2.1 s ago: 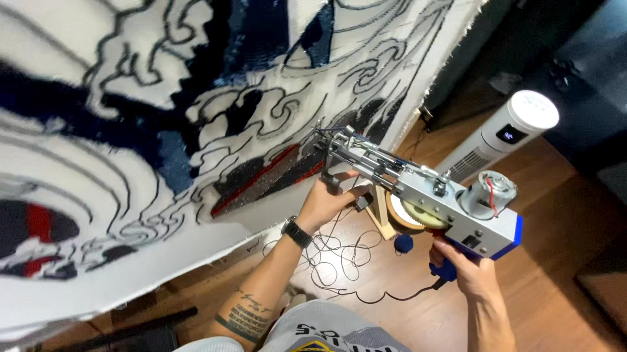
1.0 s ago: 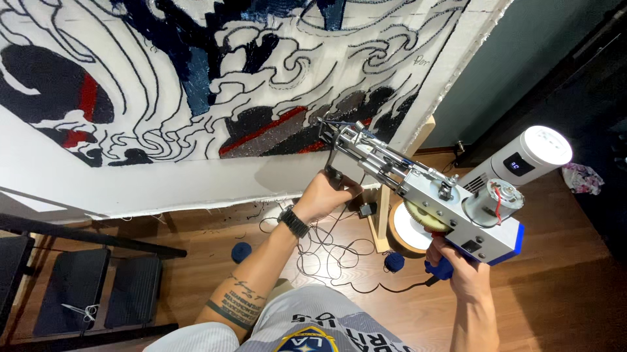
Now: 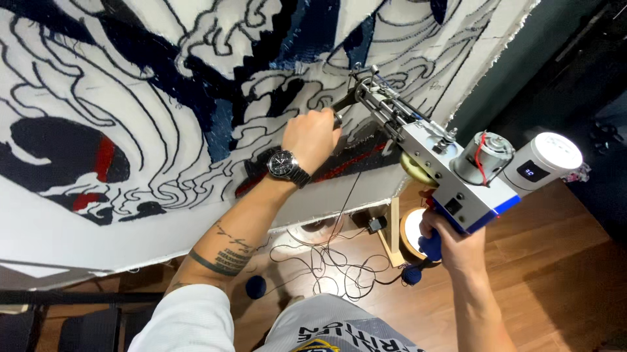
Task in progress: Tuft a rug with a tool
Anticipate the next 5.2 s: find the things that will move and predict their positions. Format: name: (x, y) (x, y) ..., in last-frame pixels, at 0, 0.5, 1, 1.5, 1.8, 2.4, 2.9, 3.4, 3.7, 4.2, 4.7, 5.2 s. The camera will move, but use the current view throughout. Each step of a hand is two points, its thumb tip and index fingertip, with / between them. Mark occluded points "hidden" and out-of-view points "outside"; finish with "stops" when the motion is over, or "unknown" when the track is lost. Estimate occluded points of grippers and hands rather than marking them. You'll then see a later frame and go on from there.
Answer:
silver and blue tufting gun: (436, 161) (412, 158) (406, 151) (397, 143) (392, 136) (388, 126) (386, 120) (390, 114) (393, 110) (397, 102) (400, 95) (402, 88)
left hand: (339, 132)/(324, 127) (323, 124)/(309, 119) (317, 119)/(302, 114) (315, 112)/(301, 108) (308, 103)/(298, 99) (303, 91)/(294, 90) (299, 82)/(294, 85) (299, 74)/(295, 77) (297, 68)/(293, 74) (298, 57)/(294, 64) (300, 52)/(293, 56) (299, 44)/(293, 48)
right hand: (424, 210)/(425, 201) (398, 201)/(397, 197) (391, 197)/(387, 191) (386, 190)/(385, 179) (379, 185)/(375, 169) (374, 169)/(373, 177) (371, 164)/(369, 180) (373, 159)/(371, 176) (375, 158)/(374, 176) (380, 150)/(376, 165) (382, 144)/(376, 144) (382, 139)/(377, 144)

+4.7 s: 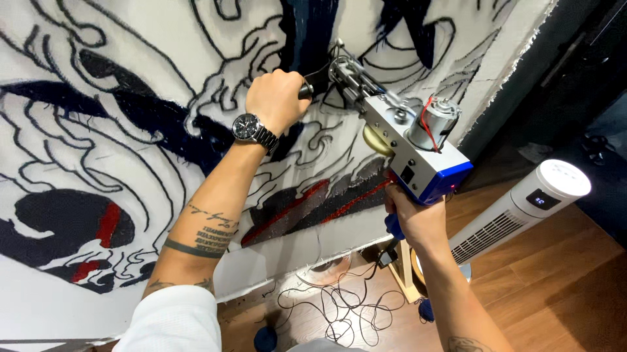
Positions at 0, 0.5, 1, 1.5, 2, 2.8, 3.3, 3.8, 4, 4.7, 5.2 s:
silver and blue tufting gun: (401, 136) (403, 130) (409, 117) (414, 106) (417, 93) (426, 71) (434, 53) (443, 31) (452, 18) (509, 87) (525, 91)
left hand: (299, 97)/(293, 102) (298, 90)/(292, 94) (302, 74)/(292, 81) (306, 64)/(294, 68) (297, 55)/(295, 56) (306, 29)/(292, 29) (307, 7)/(291, 11) outside outside (394, 80)/(409, 66) (402, 88)/(434, 81)
right hand: (388, 186)/(382, 186) (387, 181)/(383, 187) (397, 171)/(393, 164) (401, 165)/(396, 161) (402, 155)/(394, 153) (411, 139)/(412, 121) (416, 124)/(419, 101) (421, 113)/(422, 95) (427, 100)/(433, 71) (474, 161)/(494, 158) (495, 174)/(520, 130)

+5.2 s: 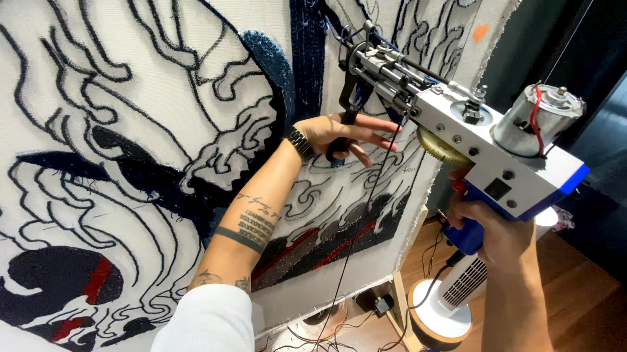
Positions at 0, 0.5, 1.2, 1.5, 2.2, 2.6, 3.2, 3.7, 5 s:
silver and blue tufting gun: (468, 137) (493, 139) (511, 185) (484, 197) (467, 205) (457, 209) (411, 227) (400, 227) (373, 211)
left hand: (371, 137)/(398, 130) (379, 140)/(403, 137) (396, 198)/(398, 196) (382, 214)/(404, 208) (380, 206)/(394, 208) (375, 216)/(388, 220) (331, 200)/(310, 218) (324, 200)/(301, 216) (298, 184)/(287, 190)
right hand: (456, 206)/(471, 168) (477, 209)/(486, 182) (501, 251)/(494, 220) (483, 262)/(482, 230) (477, 265)/(478, 237) (467, 271)/(464, 250) (413, 286)/(417, 261) (400, 283)/(403, 261) (363, 259)/(362, 259)

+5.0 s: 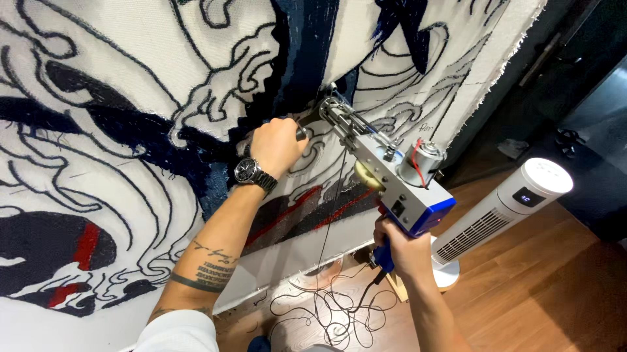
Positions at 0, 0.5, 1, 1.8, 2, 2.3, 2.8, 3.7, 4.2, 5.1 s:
silver and blue tufting gun: (388, 171) (383, 167) (387, 164) (394, 152) (395, 149) (398, 142) (401, 132) (417, 114) (461, 156) (447, 203)
left hand: (303, 141)/(291, 147) (295, 134)/(288, 142) (300, 128)/(289, 134) (299, 112)/(291, 117) (298, 108)/(290, 115) (298, 100)/(290, 108) (297, 88)/(290, 95) (315, 67)/(298, 81) (388, 134)/(393, 131) (369, 195)/(366, 195)
right hand: (377, 222)/(375, 222) (372, 223)/(371, 229) (374, 218)/(374, 233) (381, 208)/(380, 226) (383, 206)/(381, 221) (385, 201)/(381, 216) (388, 193)/(383, 208) (402, 179)/(405, 152) (445, 225)/(442, 238) (443, 264)/(446, 243)

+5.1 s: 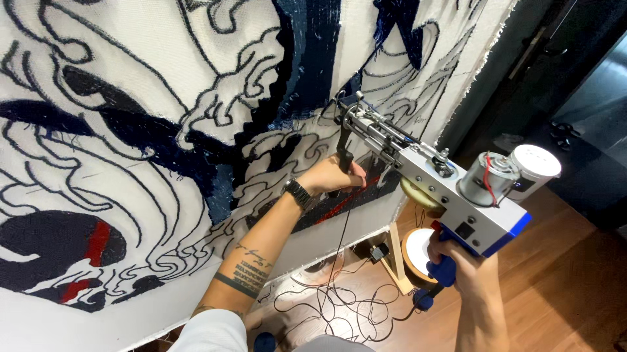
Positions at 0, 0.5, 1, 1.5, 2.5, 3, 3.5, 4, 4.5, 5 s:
silver and blue tufting gun: (439, 188) (428, 180) (414, 172) (381, 168) (388, 154) (390, 145) (391, 133) (395, 123) (399, 111) (407, 103)
left hand: (365, 184)/(362, 185) (362, 180)/(360, 183) (358, 171)/(356, 166) (322, 145)/(311, 151) (305, 124)/(296, 135) (305, 114)/(298, 128) (305, 102)/(297, 111) (307, 86)/(296, 101) (308, 75)/(298, 86) (321, 54)/(299, 75)
right hand: (435, 244)/(438, 225) (426, 236)/(430, 219) (410, 226)/(415, 209) (392, 222)/(401, 215) (379, 204)/(378, 208) (379, 199)/(380, 211) (379, 192)/(377, 208) (387, 184)/(380, 189) (385, 176)/(378, 191) (395, 166)/(395, 151)

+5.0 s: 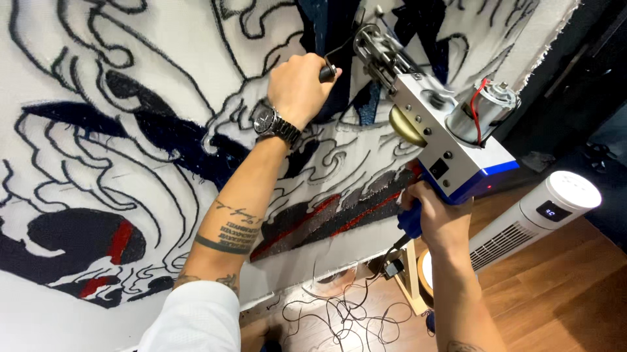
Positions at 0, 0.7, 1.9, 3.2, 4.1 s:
silver and blue tufting gun: (429, 120) (493, 174) (450, 198) (411, 174) (416, 161)
left hand: (343, 70)/(320, 89) (406, 157)/(406, 152) (383, 197)/(382, 193) (329, 139)/(319, 149) (329, 126)/(320, 134)
right hand: (415, 185)/(415, 170) (476, 239)/(474, 238) (441, 252)/(444, 238) (397, 222)/(396, 221) (404, 211)/(403, 226)

